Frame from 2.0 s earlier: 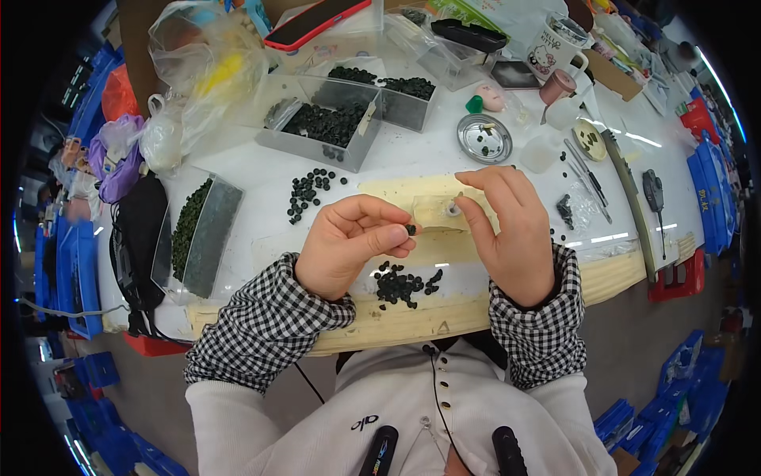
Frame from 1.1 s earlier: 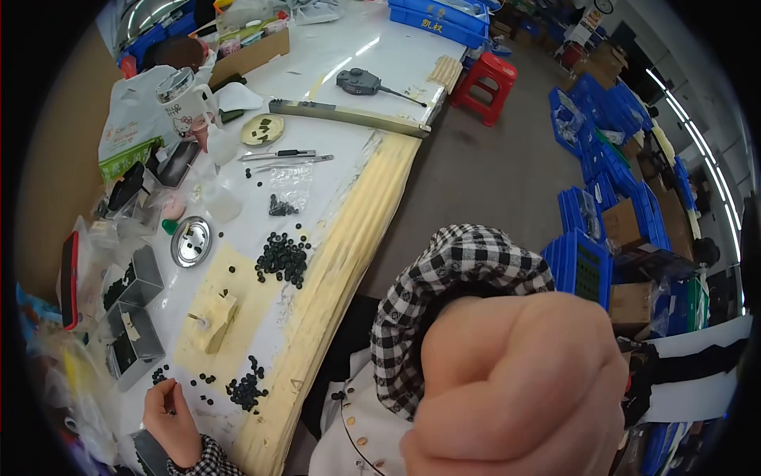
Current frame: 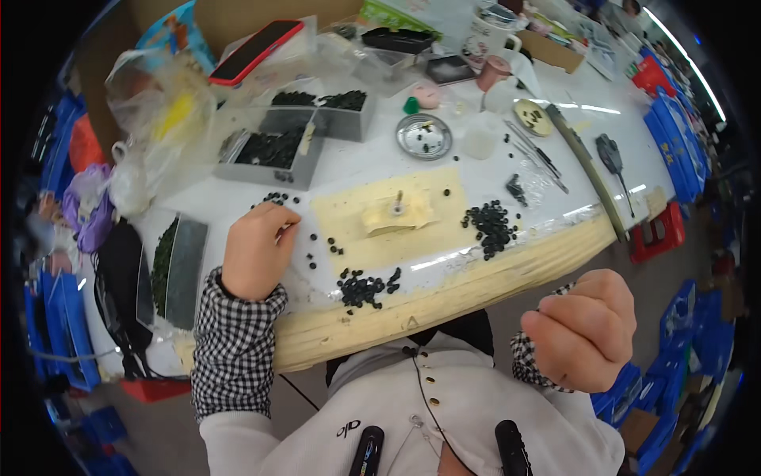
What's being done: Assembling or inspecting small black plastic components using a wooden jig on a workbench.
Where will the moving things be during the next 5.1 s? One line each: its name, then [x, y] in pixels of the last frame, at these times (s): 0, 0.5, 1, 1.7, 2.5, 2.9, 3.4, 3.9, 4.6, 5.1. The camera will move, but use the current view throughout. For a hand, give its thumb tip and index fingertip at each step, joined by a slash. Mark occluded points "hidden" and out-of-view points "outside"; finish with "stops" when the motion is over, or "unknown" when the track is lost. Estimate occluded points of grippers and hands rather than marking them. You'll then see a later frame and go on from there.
left hand: [290, 227]/[293, 221] [269, 213]/[269, 204] [318, 269]/[306, 241] [302, 223]/[301, 212] [349, 272]/[348, 263] [347, 265]/[344, 256] [343, 265]/[340, 257] [341, 265]/[339, 258] [364, 285]/[366, 270] [384, 266]/[387, 245]
right hand: [533, 330]/[538, 316] [541, 296]/[533, 270] [561, 246]/[547, 233] [551, 238]/[535, 225] [540, 237]/[519, 226] [497, 245]/[492, 237] [496, 241]/[496, 234] [495, 238]/[498, 233] [498, 232]/[502, 226] [439, 261]/[432, 244]

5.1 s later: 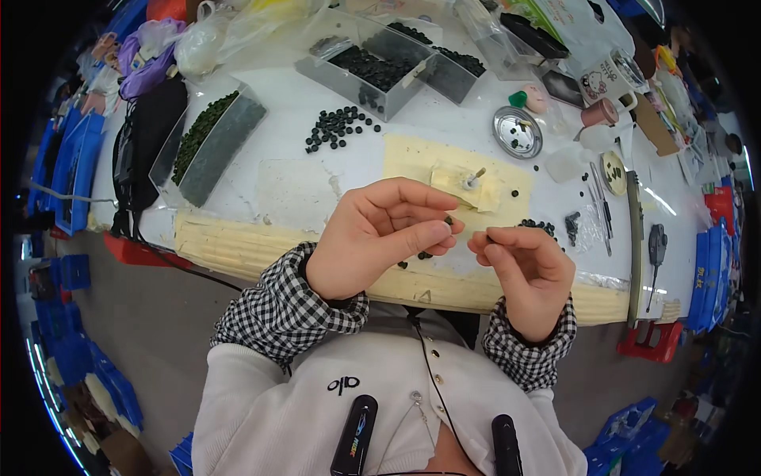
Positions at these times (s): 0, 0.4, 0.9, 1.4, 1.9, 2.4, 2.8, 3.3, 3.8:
small black plastic disc: [448, 220] [454, 226] [454, 225] [450, 227] [458, 235] [460, 235] [463, 237] [464, 235] [461, 230]
small black plastic disc: [489, 239] [481, 229] [474, 226] [473, 231] [473, 232] [465, 233] stops
left hand: [440, 229]/[451, 211] [443, 230]/[453, 214] [443, 235]/[454, 215] [437, 234]/[448, 214] [443, 229]/[458, 223] [446, 228]/[457, 224] [449, 229]/[457, 227] [448, 225]/[456, 225] [447, 240]/[460, 213]
right hand: [487, 252]/[490, 233] [483, 235]/[477, 224] [476, 238]/[471, 224] [472, 244]/[474, 230] [469, 245]/[476, 231] [465, 247]/[473, 233] [466, 251]/[472, 234] [463, 254]/[469, 235] [468, 250]/[471, 226]

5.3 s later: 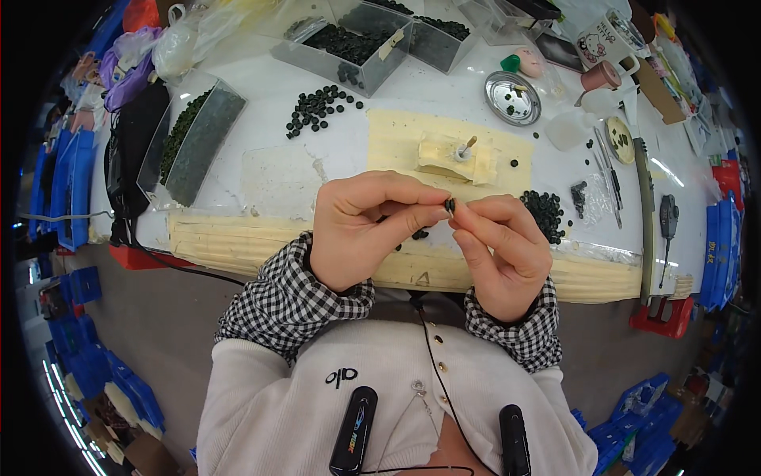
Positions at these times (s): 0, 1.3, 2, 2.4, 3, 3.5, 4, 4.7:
thin needle applicator with wooden handle: [470, 143] [470, 143] [470, 143] [470, 143] [470, 143] [494, 145] [460, 174] [459, 173]
small black plastic disc: [448, 205] [446, 205] [445, 205] [444, 209] [425, 179] [419, 184] stops
left hand: [431, 215]/[442, 196] [431, 217]/[441, 196] [425, 217]/[438, 199] [421, 218]/[436, 203] [409, 183]/[422, 172] [396, 188]/[418, 174] stops

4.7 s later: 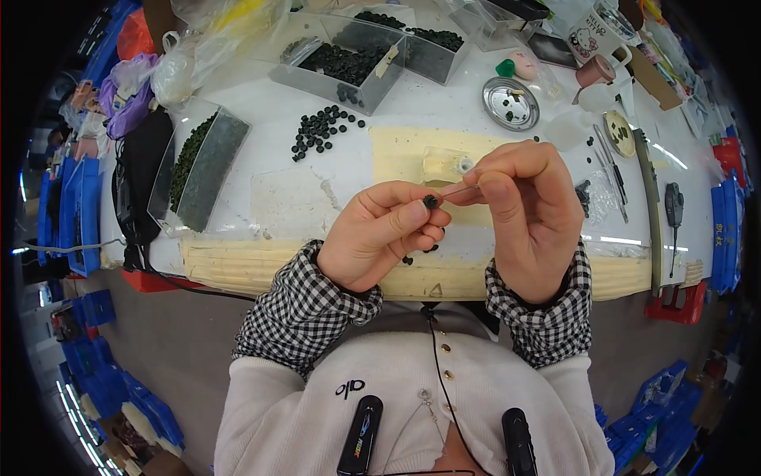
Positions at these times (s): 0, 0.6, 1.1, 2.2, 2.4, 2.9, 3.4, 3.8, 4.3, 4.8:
thin needle applicator with wooden handle: [463, 189] [470, 155] stops
small black plastic disc: [430, 202] [428, 191] [364, 177] stops
small black plastic disc: hidden hidden hidden hidden [452, 232] [443, 225] [437, 221] [437, 220] [451, 221] [454, 216]
small black plastic disc: hidden hidden hidden hidden [457, 231] [451, 224] [457, 216] [448, 218] [457, 219] [457, 215]
left hand: [408, 205]/[429, 192] [411, 204]/[415, 182] [355, 178]/[360, 167] [434, 238]/[440, 229] [441, 242]/[445, 227] [436, 235]/[440, 217] [427, 231]/[431, 209] [426, 227]/[435, 205] [434, 221]/[449, 214] [432, 213]/[450, 213]
right hand: [489, 175]/[487, 172] [484, 159]/[491, 141] [551, 229]/[556, 225] [493, 237]/[489, 217] [469, 240]/[462, 218] [451, 239]/[451, 217] [462, 227]/[455, 210] [450, 232]/[453, 215] [456, 235]/[465, 223] [458, 239]/[460, 219]

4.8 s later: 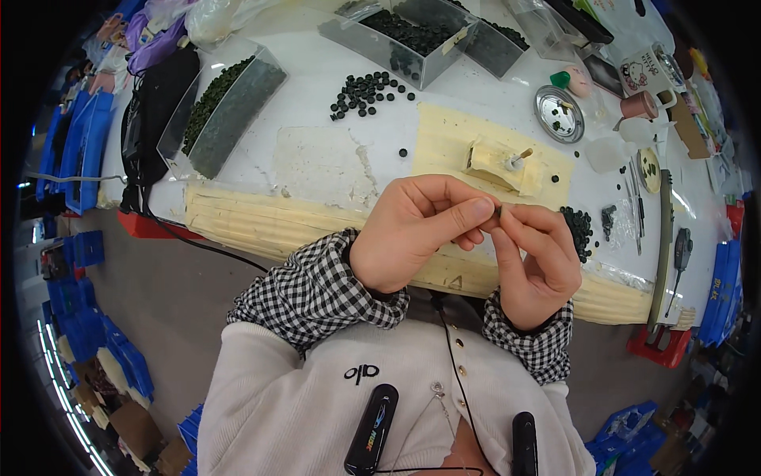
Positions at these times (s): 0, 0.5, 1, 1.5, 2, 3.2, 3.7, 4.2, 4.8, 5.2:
left hand: [477, 203]/[492, 207] [473, 201]/[485, 202] [476, 218]/[488, 195] [473, 216]/[485, 196] [470, 219]/[482, 200] stops
right hand: [493, 235]/[502, 215] [486, 237]/[488, 211] [491, 238]/[497, 212] [489, 235]/[494, 207] [486, 236]/[490, 209] stops

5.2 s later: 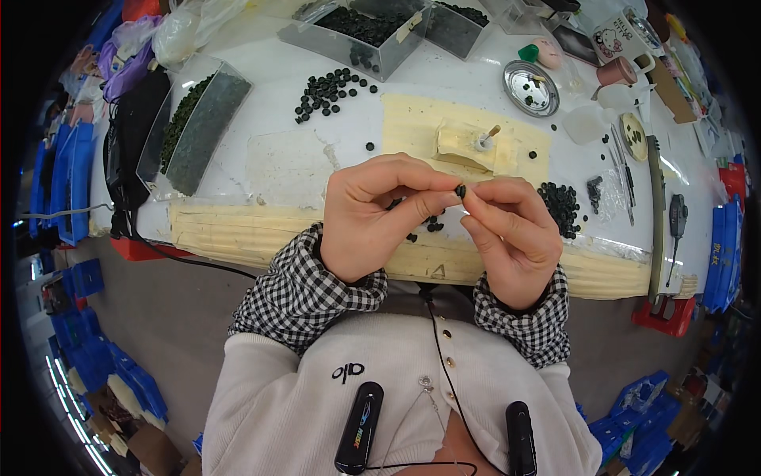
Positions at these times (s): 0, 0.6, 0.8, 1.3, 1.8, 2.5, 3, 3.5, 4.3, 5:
thin needle applicator with wooden handle: [492, 132] [492, 132] [492, 132] [492, 132] [492, 132] [519, 142] [478, 174] [473, 171] [494, 140] [494, 140]
small black plastic disc: [459, 190] [460, 191] [460, 191] [460, 191] [461, 190] [437, 181] [438, 180] [438, 178] [380, 170] [360, 161]
left hand: [441, 202]/[453, 183] [442, 204]/[454, 182] [441, 205]/[453, 183] [441, 203]/[453, 181] [443, 199]/[452, 178] [417, 181]/[440, 170] [418, 180]/[444, 168] [416, 178]/[443, 166] [364, 176]/[369, 163] [434, 215]/[435, 206]

